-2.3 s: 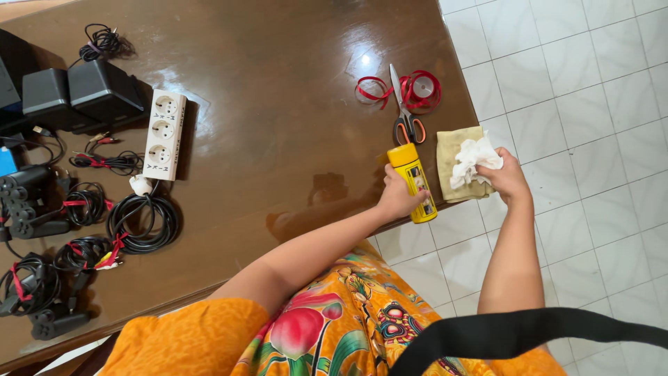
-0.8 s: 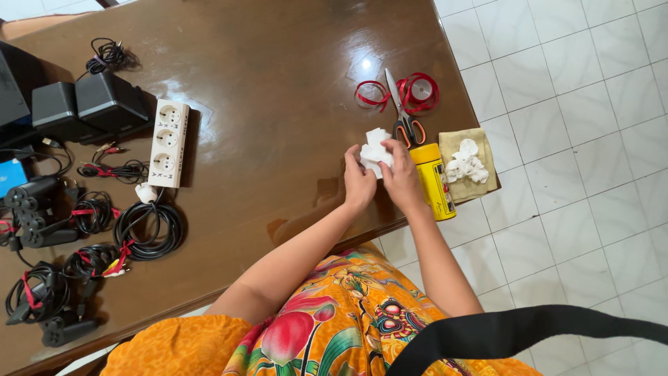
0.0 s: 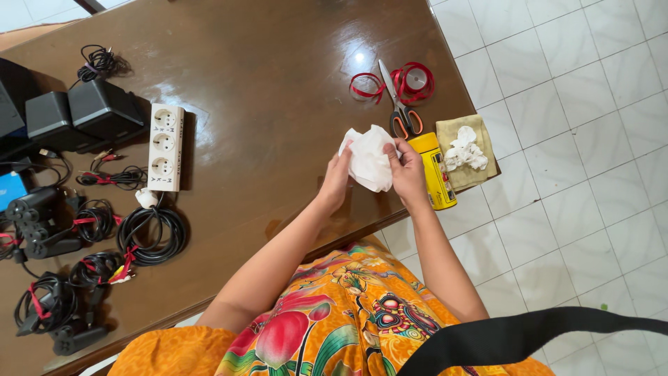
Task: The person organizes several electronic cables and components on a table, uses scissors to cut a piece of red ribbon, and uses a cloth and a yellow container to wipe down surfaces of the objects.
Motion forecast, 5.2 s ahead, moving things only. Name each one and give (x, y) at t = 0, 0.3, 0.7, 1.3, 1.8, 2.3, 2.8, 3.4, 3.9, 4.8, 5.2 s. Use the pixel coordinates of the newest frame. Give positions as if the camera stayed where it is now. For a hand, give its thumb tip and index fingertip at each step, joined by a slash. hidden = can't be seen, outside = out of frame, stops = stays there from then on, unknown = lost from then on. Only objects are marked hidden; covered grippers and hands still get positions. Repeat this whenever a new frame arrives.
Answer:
white tissue sheet: (369, 158) (365, 159) (356, 163) (364, 152) (357, 167) (355, 169) stops
red ribbon spool: (415, 79) (415, 79) (415, 79) (415, 79) (415, 79) (416, 84) (416, 71) (365, 105) (331, 98) (339, 112) (339, 112)
left hand: (347, 147)/(356, 147) (348, 148)/(354, 146) (342, 134)/(343, 130) (360, 159)/(356, 140) (344, 140)/(353, 136) (351, 153)/(344, 138) (349, 119)/(343, 104) (359, 103)/(361, 97) (329, 86)/(334, 84) (338, 110)/(344, 98) (337, 108)/(341, 96)
right hand: (384, 146)/(380, 147) (392, 143)/(389, 138) (381, 154)/(379, 144) (369, 158)/(367, 147) (377, 153)/(376, 159) (416, 91)/(436, 73) (413, 78)/(423, 63) (380, 96)/(377, 83) (392, 86)/(385, 88) (347, 125)/(349, 98) (354, 114)/(350, 103)

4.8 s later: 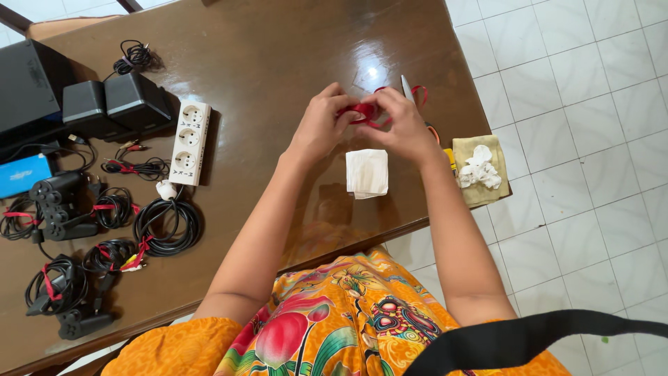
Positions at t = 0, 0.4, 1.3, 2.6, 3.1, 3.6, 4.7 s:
red ribbon spool: (359, 113) (359, 112) (334, 81) (387, 122) (356, 98) (371, 108) (377, 126)
left hand: (354, 113)/(361, 102) (354, 111)/(358, 100) (324, 73)/(328, 68) (380, 121)/(390, 81) (353, 96)/(358, 77) (367, 115)/(366, 72) (372, 123)/(380, 108)
right hand: (362, 127)/(366, 102) (370, 117)/(366, 107) (373, 122)/(366, 126) (379, 112)/(382, 109) (374, 135)/(375, 140) (374, 104)/(368, 111) (382, 106)/(389, 114)

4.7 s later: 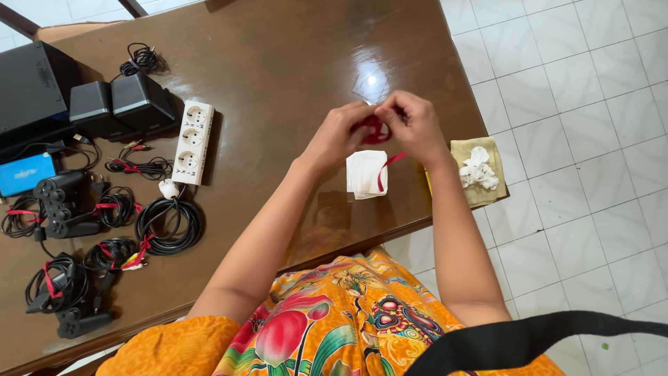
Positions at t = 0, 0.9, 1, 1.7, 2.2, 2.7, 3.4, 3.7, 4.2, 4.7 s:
yellow cylindrical container: (429, 183) (429, 183) (429, 183) (429, 183) (429, 183) (429, 183) (429, 183) (429, 183) (433, 155) (445, 163)
white tissue sheet: (366, 174) (366, 174) (366, 174) (366, 174) (366, 174) (366, 174) (363, 155) (368, 160) (394, 167) (415, 169)
red ribbon spool: (374, 127) (374, 120) (364, 111) (352, 150) (360, 166) (358, 166) (361, 154) (367, 156) (389, 167) (412, 172)
scissors with black and orange handles: (422, 128) (422, 128) (422, 128) (422, 128) (398, 114) (372, 157) (372, 161) (373, 156) (399, 176) (419, 180)
left hand: (368, 125)/(377, 111) (370, 130)/(364, 73) (361, 116)/(356, 69) (356, 139)/(360, 139) (361, 164)/(355, 159) (358, 164)/(347, 160) (363, 163)/(355, 147) (372, 164)/(357, 147) (395, 180)/(380, 162) (419, 181)/(402, 165)
right hand: (378, 109)/(385, 117) (376, 115)/(373, 118) (373, 124)/(367, 126) (366, 144)/(380, 123) (398, 145)/(400, 118) (357, 184)/(377, 168) (365, 171)/(374, 152) (376, 163)/(379, 154) (419, 186)/(443, 159) (436, 179)/(461, 153)

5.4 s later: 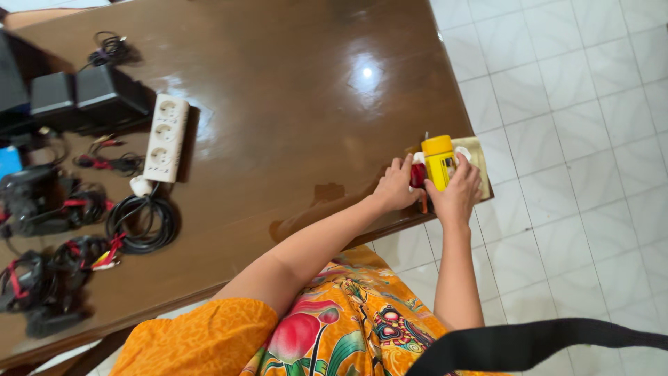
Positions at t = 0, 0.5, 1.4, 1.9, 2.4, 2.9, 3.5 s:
yellow cylindrical container: (441, 169) (438, 207) stops
white tissue sheet: (419, 162) (386, 191) outside stops
red ribbon spool: (417, 174) (389, 200) (216, 355) stops
scissors with black and orange handles: (426, 188) (420, 228) stops
left hand: (418, 192)/(405, 153) (326, 200)/(319, 178) (94, 287)/(119, 256) (2, 303)/(57, 247) outside/(91, 271) outside/(74, 245) outside/(81, 221)
right hand: (426, 182)/(459, 153) (370, 171)/(394, 139) (224, 227)/(228, 202) (196, 218)/(172, 195) (202, 235)/(164, 210) (201, 233)/(155, 202) (203, 211)/(155, 179)

